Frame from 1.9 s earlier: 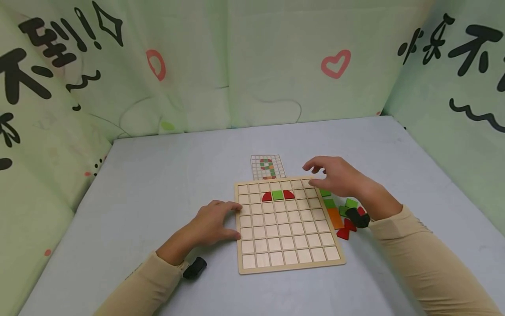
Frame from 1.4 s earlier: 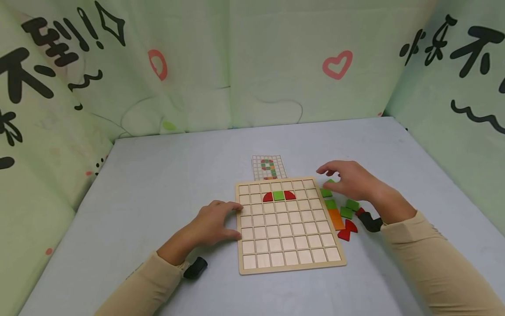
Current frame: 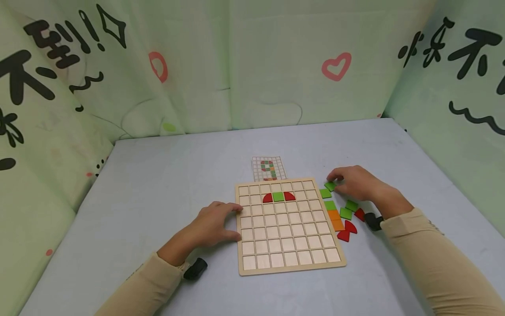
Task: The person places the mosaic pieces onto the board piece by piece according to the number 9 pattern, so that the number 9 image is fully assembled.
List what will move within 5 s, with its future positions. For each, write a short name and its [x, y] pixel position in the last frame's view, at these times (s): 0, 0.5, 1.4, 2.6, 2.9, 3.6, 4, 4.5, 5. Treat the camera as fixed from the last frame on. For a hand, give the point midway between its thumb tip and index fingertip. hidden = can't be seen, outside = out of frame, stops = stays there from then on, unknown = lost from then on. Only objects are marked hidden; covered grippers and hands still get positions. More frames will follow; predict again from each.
green square tile: [331, 186] [332, 187] [332, 182] [316, 189] [312, 192] [306, 198] [304, 200] [301, 203] [298, 205]
right hand: [336, 184] [337, 184] [337, 181] [321, 188] [317, 190] [312, 196] [309, 199] [306, 201] [302, 205]

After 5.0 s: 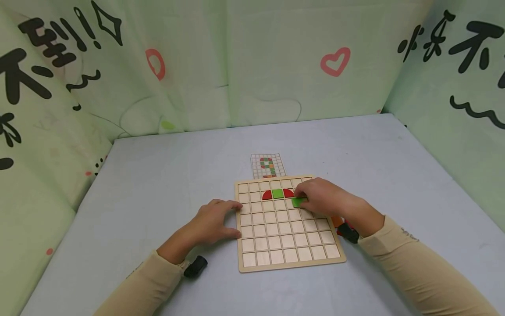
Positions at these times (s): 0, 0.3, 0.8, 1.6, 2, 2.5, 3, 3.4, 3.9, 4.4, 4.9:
right hand: [302, 202] [302, 202] [299, 203] [297, 204] [297, 204] [305, 192] [323, 184] [329, 186] stops

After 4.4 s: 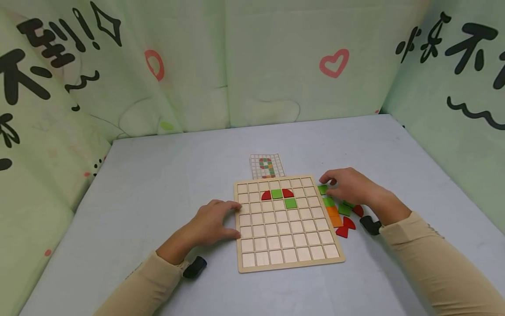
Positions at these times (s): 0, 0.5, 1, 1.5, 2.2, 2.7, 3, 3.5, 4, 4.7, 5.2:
green square tile: [324, 190] [323, 189] [323, 188] [323, 186] [322, 185] [311, 189] [303, 192] [295, 193] [289, 194] [280, 198] [275, 200]
right hand: [327, 188] [328, 188] [328, 187] [329, 185] [327, 184] [316, 187] [308, 189] [301, 191] [294, 193] [286, 198] [282, 199]

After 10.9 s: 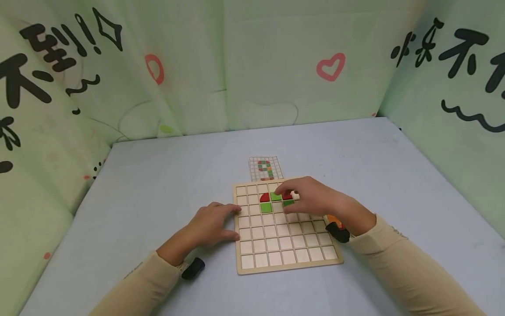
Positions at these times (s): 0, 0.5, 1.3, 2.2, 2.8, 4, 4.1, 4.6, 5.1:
red quarter-circle tile: [356, 212] [356, 212] [356, 212] [357, 214] [356, 206] [353, 202] stops
right hand: [286, 202] [311, 197] [340, 199] [349, 204] [354, 203] stops

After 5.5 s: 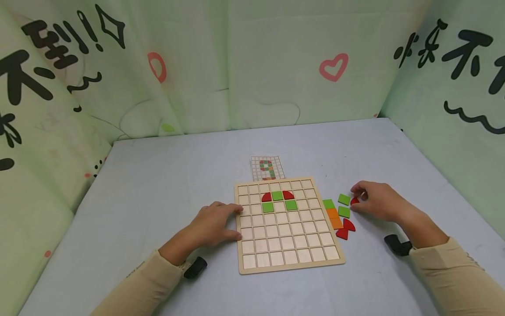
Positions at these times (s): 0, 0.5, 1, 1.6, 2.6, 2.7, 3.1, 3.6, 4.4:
red quarter-circle tile: [354, 201] [356, 201] [355, 200] [349, 192] [301, 190] [298, 192] [286, 198] [275, 206] [271, 217]
right hand: [355, 200] [357, 198] [359, 199] [351, 192] [308, 191] [304, 191] [293, 198] [281, 206] [277, 217]

